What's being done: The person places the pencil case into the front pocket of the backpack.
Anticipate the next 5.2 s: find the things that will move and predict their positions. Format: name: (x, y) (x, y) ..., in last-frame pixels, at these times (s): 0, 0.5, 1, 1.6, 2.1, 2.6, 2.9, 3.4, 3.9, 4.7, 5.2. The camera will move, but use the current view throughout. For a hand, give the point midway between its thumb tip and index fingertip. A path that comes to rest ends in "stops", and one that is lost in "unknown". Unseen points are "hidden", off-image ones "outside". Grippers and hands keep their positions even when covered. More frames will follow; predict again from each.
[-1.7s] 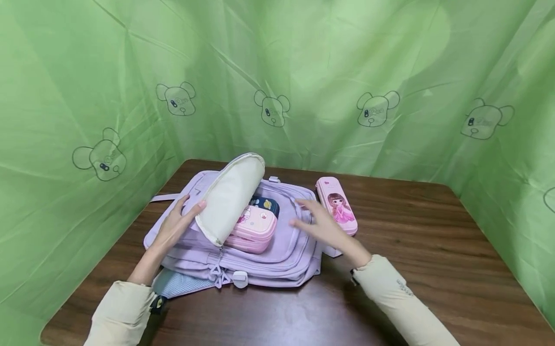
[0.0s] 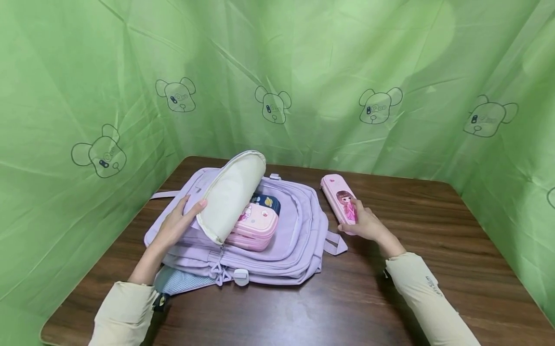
pink pencil case with princess picture: (342, 202) (341, 202) (345, 198) (345, 187) (340, 181) (333, 178) (326, 180) (304, 197) (296, 206) (291, 203) (292, 202)
right hand: (346, 214) (347, 214) (352, 209) (354, 200) (350, 196) (343, 195) (337, 196) (320, 213) (314, 220) (309, 211) (320, 199)

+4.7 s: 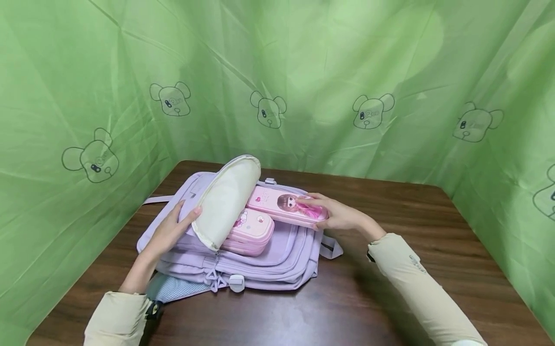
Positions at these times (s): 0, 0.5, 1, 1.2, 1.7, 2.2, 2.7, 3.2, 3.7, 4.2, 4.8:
pink pencil case with princess picture: (287, 207) (287, 206) (287, 206) (287, 207) (287, 203) (286, 200) (284, 199) (278, 199) stops
right hand: (305, 215) (316, 203) (331, 208) (327, 210) (322, 205) (319, 201) (315, 200) (309, 201) (307, 207) (307, 206) (302, 204)

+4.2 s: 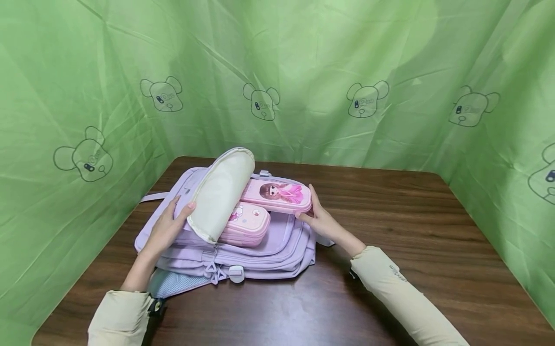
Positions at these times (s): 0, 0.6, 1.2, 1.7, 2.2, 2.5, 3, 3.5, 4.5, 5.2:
pink pencil case with princess picture: (271, 195) (269, 194) (265, 192) (264, 192) (265, 192) (264, 191) (261, 190) stops
right hand: (303, 199) (297, 196) (289, 194) (285, 194) (287, 196) (286, 193) (279, 193) (276, 192) (269, 192) (270, 193)

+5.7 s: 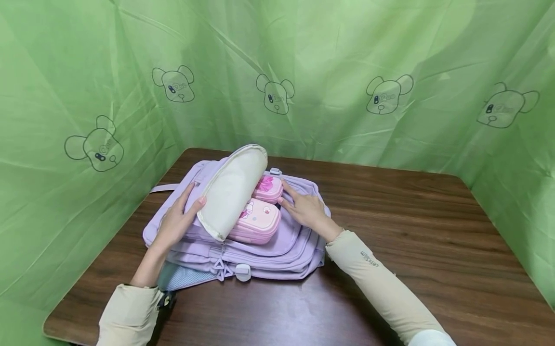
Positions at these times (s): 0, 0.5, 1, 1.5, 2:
right hand: (278, 189) (279, 189) (284, 197) (283, 196) (289, 196)

